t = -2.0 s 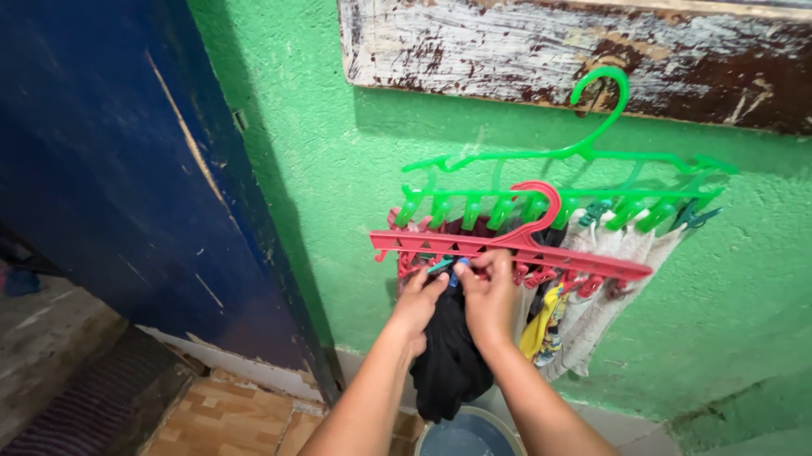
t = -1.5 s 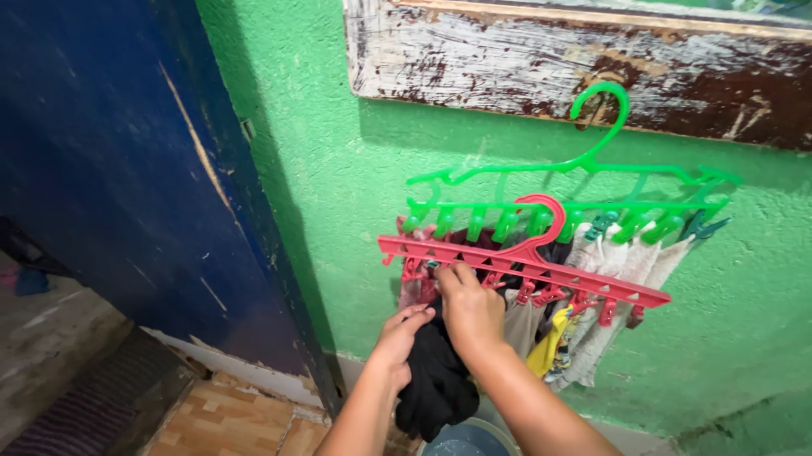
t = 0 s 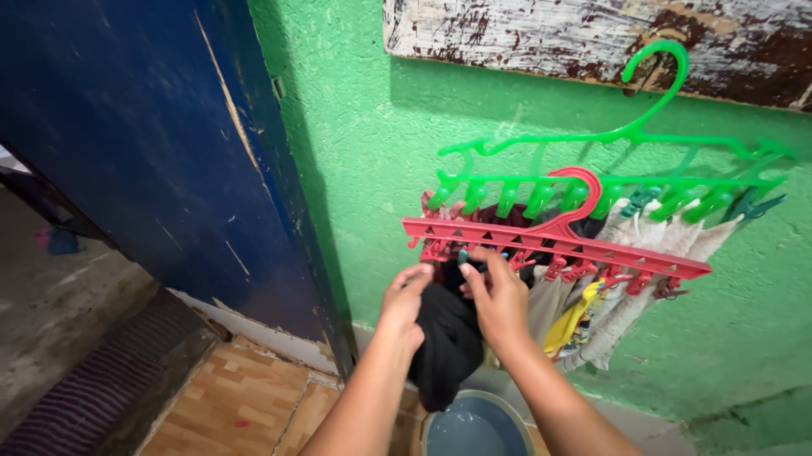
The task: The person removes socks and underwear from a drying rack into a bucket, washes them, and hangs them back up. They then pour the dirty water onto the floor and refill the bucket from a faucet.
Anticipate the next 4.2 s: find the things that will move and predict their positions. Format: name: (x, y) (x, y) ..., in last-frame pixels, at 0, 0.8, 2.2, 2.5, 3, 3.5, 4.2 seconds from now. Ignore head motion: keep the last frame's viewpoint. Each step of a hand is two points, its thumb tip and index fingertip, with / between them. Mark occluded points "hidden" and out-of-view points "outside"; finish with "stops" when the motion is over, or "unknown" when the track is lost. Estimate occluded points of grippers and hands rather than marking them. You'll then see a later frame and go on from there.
black sock: hidden (491, 311) (473, 369) (484, 369) (516, 362) (570, 349) (601, 381)
black sock: (443, 348) (435, 369) (452, 344) (446, 344) (465, 355) (503, 365) (551, 377)
left hand: (429, 269)/(427, 265) (422, 291)/(424, 299) (461, 300)/(458, 299) (446, 295)/(439, 291) (485, 307)/(477, 296) (533, 322)/(527, 307) (600, 339)/(594, 327)
right hand: (464, 269)/(472, 256) (490, 289)/(488, 280) (446, 339)/(468, 312) (457, 333)/(470, 325) (496, 328)/(489, 297) (571, 318)/(572, 312) (622, 370)/(629, 360)

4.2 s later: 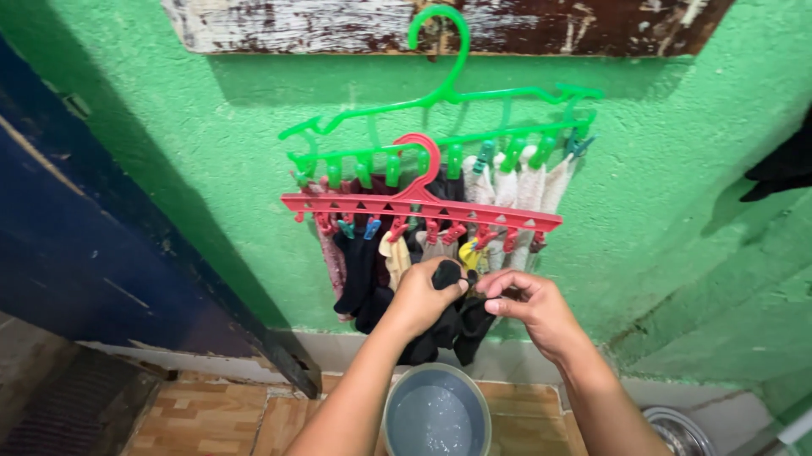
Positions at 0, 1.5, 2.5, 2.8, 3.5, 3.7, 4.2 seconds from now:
red clip hanger: (416, 205) (403, 206) stops
black sock: (473, 323) (536, 293) (541, 283) (545, 295) (535, 287) stops
black sock: (431, 332) (493, 323) (489, 276) hidden hidden hidden hidden
left hand: (465, 286)/(461, 277) (523, 275)/(515, 259) (499, 262)/(487, 252) (509, 255)/(494, 244) (497, 262)/(492, 247) stops
right hand: (490, 308)/(494, 297) (535, 244)/(539, 240) (518, 261)/(522, 230) (513, 249)/(512, 240) (509, 248)/(511, 244) (508, 248)/(510, 242) (502, 252)/(506, 246)

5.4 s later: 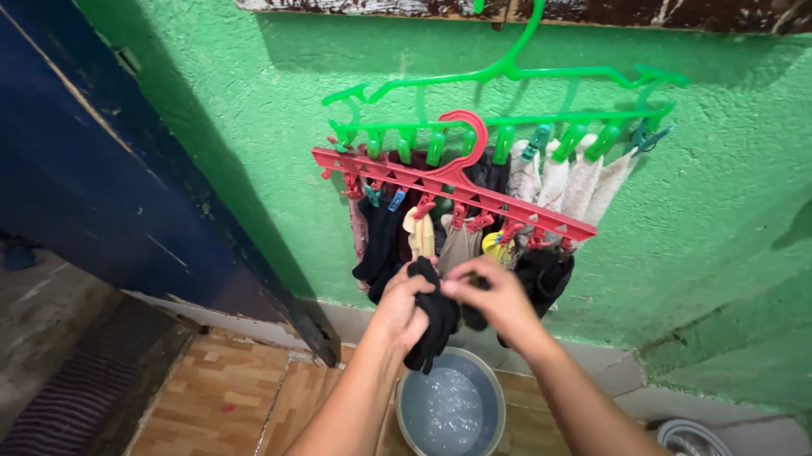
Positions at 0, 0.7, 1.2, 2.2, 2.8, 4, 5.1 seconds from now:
black sock: hidden (466, 291) (488, 324) (486, 313) (512, 304) (501, 275) (501, 275)
black sock: (431, 319) (403, 364) (397, 309) (439, 331) (473, 322) (473, 309) (384, 311)
left hand: (431, 284)/(434, 257) (420, 305)/(421, 326) (408, 272)/(406, 276) (492, 289)/(487, 272) (521, 266)/(516, 257) (488, 244)/(486, 250) (324, 262)/(337, 256)
right hand: (450, 289)/(455, 284) (491, 258)/(494, 261) (485, 324)/(478, 305) (489, 301)/(514, 281) (544, 253)/(544, 221) (546, 226)/(555, 216) (447, 340)/(438, 325)

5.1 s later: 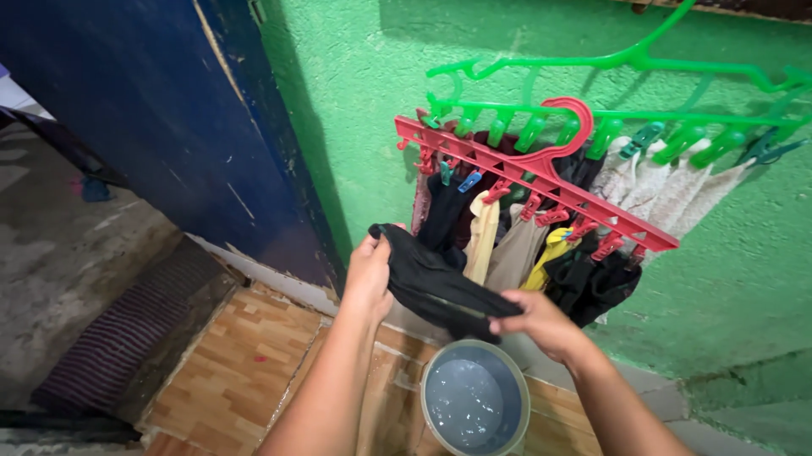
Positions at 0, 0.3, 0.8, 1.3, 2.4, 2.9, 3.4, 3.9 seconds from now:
black sock: (438, 289) (430, 290) (442, 301) (446, 297) (408, 239) (385, 234) (396, 235) (419, 240)
left hand: (389, 230)/(402, 226) (409, 236)/(423, 234) (422, 254)/(428, 252) (435, 248)/(432, 238) (417, 191)/(412, 190) (403, 179)/(403, 175) (414, 186)/(413, 182) (416, 185)/(409, 177)
right hand: (495, 329)/(487, 313) (475, 314)/(480, 285) (466, 260)/(472, 251) (475, 293)/(466, 276) (439, 153)/(435, 138) (408, 165)/(411, 161) (404, 164)/(410, 160) (403, 156)/(408, 159)

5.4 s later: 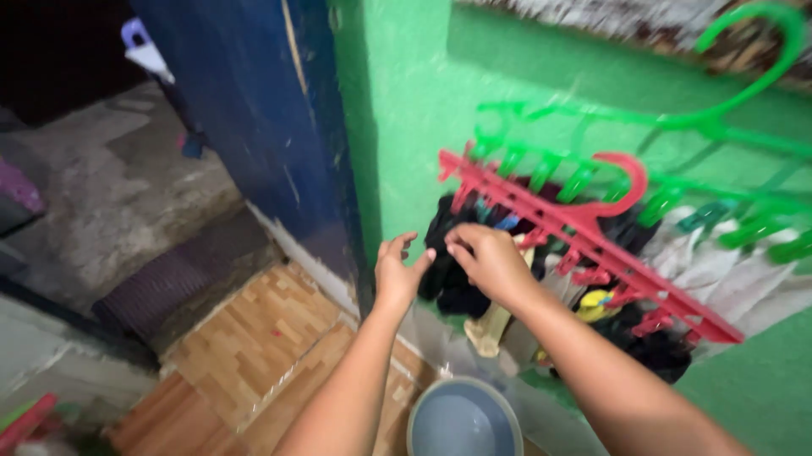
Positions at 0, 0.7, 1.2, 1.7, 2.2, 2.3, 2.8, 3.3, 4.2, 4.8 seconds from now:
blue bucket with cream rim: (463, 424) (463, 424) (463, 424) (471, 416) outside outside outside outside outside outside
left hand: (430, 254)/(413, 235) (415, 364)/(413, 354) (422, 442)/(420, 434) outside/(434, 446) outside outside outside outside outside outside
right hand: (452, 249)/(453, 245) (474, 381)/(470, 374) outside (522, 451)/(525, 451) outside outside/(535, 455) outside outside outside outside

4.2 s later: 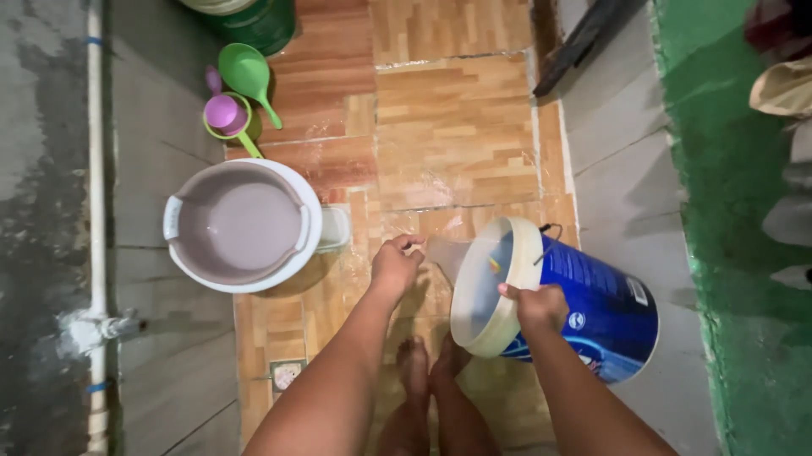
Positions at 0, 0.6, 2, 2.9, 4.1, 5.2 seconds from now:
blue bucket with cream rim: (556, 298) (514, 273) (409, 385) outside stops
left hand: (420, 253)/(419, 241) (362, 273)/(363, 260) (316, 427)/(303, 419) outside (173, 440)/(170, 430) outside
right hand: (499, 288)/(530, 299) (448, 280)/(486, 266) (387, 353)/(412, 322) (133, 424)/(132, 401) outside outside

